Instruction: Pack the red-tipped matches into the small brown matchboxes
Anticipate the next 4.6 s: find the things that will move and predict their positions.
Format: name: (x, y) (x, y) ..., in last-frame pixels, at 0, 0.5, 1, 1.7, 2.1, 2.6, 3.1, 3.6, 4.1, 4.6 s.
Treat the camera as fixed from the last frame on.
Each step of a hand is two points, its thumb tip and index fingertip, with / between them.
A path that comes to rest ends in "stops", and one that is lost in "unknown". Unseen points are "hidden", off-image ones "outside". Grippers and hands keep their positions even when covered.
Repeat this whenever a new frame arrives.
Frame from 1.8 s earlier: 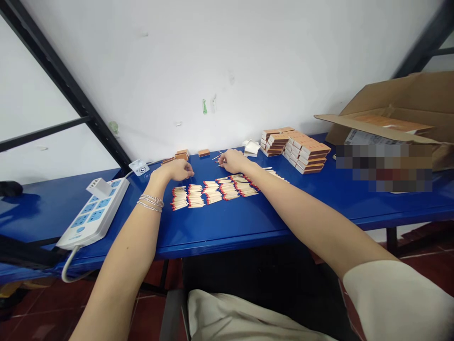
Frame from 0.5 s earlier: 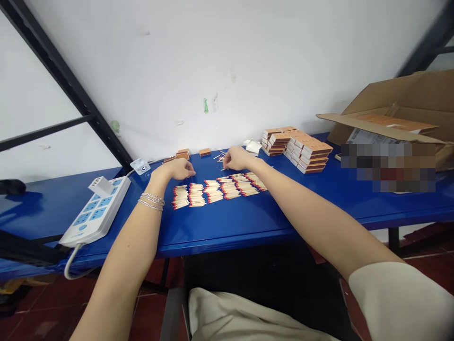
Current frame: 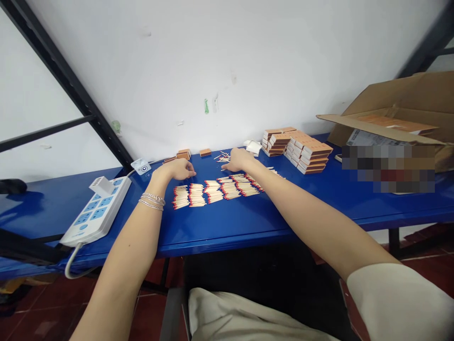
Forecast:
red-tipped match: hidden hidden hidden hidden (231, 161) (233, 167) (234, 174) hidden hidden hidden
red-tipped match: hidden hidden hidden hidden hidden hidden hidden hidden (240, 160) (248, 167)
right hand: (223, 167)/(231, 159) (222, 166)/(228, 159) (224, 176)/(221, 176) (235, 164)/(231, 164) (236, 164)/(230, 162) (234, 164)/(232, 163) (238, 171)/(232, 172) (239, 159)/(239, 156) (241, 161)/(242, 156) (253, 167)/(249, 167)

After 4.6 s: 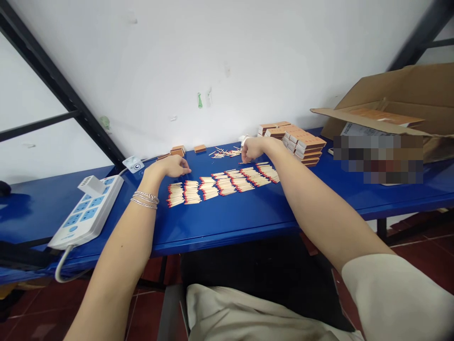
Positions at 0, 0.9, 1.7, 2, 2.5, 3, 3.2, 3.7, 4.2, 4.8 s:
red-tipped match: hidden (234, 155) (261, 164) hidden hidden hidden hidden hidden hidden hidden
red-tipped match: hidden hidden hidden hidden hidden (238, 155) (240, 156) (202, 158) (181, 176) (175, 182)
left hand: (190, 173)/(188, 174) (190, 173)/(188, 174) (191, 173)/(188, 174) (191, 173)/(188, 174) (190, 174)/(188, 174) (190, 173)/(188, 174) (190, 174)/(188, 174) (203, 167)/(204, 167) (179, 175)/(184, 174) (173, 181)/(177, 180)
right hand: (247, 163)/(244, 163) (238, 158)/(235, 157) (260, 164)/(259, 160) (244, 155)/(241, 153) (241, 156)/(236, 154) (241, 156)/(240, 150) (242, 158)/(241, 151) (212, 167)/(205, 165) (209, 157)/(208, 152) (230, 149)/(228, 145)

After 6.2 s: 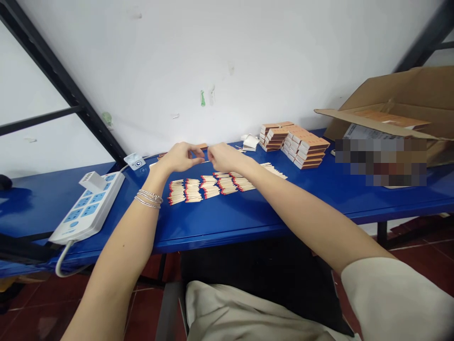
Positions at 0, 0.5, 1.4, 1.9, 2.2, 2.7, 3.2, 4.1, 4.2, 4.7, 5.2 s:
red-tipped match: hidden hidden hidden (233, 153) (212, 156) (209, 164) (207, 175) hidden hidden hidden hidden
left hand: (202, 161)/(202, 159) (198, 169)/(199, 167) (191, 175)/(195, 175) (194, 162)/(199, 163) (205, 159)/(207, 158) (202, 166)/(207, 166) (203, 172)/(208, 176) (204, 172)/(207, 174) (205, 173)/(207, 175) stops
right hand: (216, 161)/(211, 161) (207, 160)/(202, 155) (230, 156)/(229, 154) (235, 152)/(236, 150) (221, 156)/(219, 160) (214, 168)/(213, 171) (225, 154)/(223, 152) (227, 156)/(225, 156) (227, 156)/(225, 155) (228, 157)/(226, 156) (230, 157)/(229, 159)

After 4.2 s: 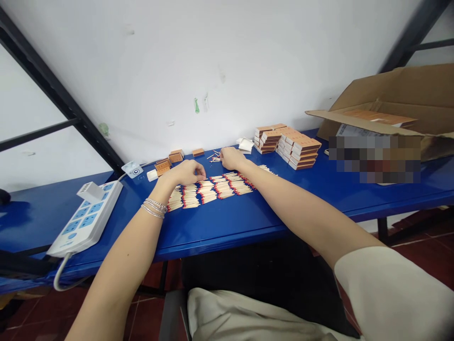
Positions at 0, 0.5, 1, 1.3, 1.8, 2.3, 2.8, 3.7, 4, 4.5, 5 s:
red-tipped match: hidden hidden (222, 161) (216, 166) (215, 170) hidden hidden hidden hidden hidden hidden
red-tipped match: hidden hidden hidden hidden hidden (215, 162) (227, 171) hidden hidden hidden hidden
red-tipped match: hidden hidden hidden hidden hidden hidden hidden hidden (219, 161) (243, 169) hidden
left hand: (202, 178)/(204, 180) (203, 177)/(205, 179) (205, 177)/(207, 180) (206, 179)/(206, 180) (211, 172)/(211, 173) stops
right hand: (223, 160)/(222, 160) (225, 161)/(222, 160) (227, 162)/(225, 163) (225, 164)/(221, 166) (221, 168)/(218, 171) (220, 163)/(217, 162) (233, 168)/(229, 170) (224, 162)/(222, 158) (224, 161)/(221, 161) (247, 169)/(245, 167) (229, 159)/(229, 159)

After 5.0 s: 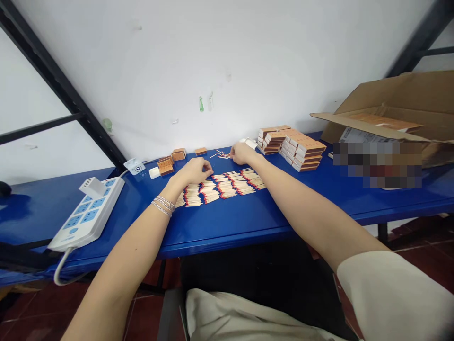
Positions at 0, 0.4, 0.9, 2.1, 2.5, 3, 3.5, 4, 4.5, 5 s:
red-tipped match: (230, 157) (249, 161) hidden hidden hidden hidden hidden hidden hidden hidden
red-tipped match: hidden hidden hidden hidden (231, 157) (207, 159) (203, 166) (178, 183) hidden hidden
left hand: (212, 172)/(212, 174) (211, 173)/(211, 174) (210, 173)/(211, 175) (201, 169)/(201, 171) (203, 165)/(203, 164) (206, 164)/(208, 162) (200, 170)/(204, 169) (174, 182)/(180, 182) (180, 179)/(183, 180) (205, 167)/(207, 166)
right hand: (232, 158)/(232, 158) (256, 161)/(253, 161) unknown

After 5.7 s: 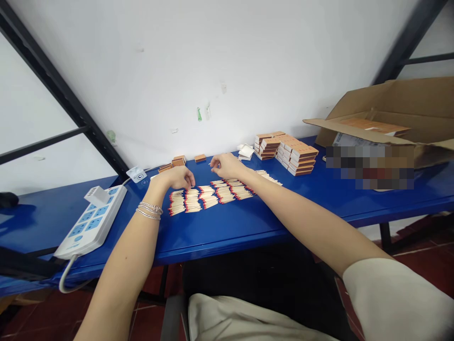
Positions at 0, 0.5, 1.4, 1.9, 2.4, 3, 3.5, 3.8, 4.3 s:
red-tipped match: hidden hidden hidden (220, 166) (211, 168) (211, 162) (204, 181) hidden hidden
red-tipped match: hidden hidden hidden hidden hidden hidden (221, 165) (216, 174) (216, 179)
left hand: (187, 188)/(193, 187) (189, 188)/(196, 186) (187, 184)/(193, 182) (187, 181)/(194, 180) (202, 174)/(202, 169) (210, 175)/(211, 176) (202, 180)/(204, 182) (203, 182)/(206, 184) (202, 179)/(203, 180)
right hand: (213, 170)/(211, 168) (205, 185)/(205, 186) (221, 167)/(219, 167) (224, 166)/(224, 166) (218, 168)/(218, 171) (227, 165)/(229, 161) (226, 167)/(225, 167) (223, 172)/(220, 175) (221, 177)/(218, 180)

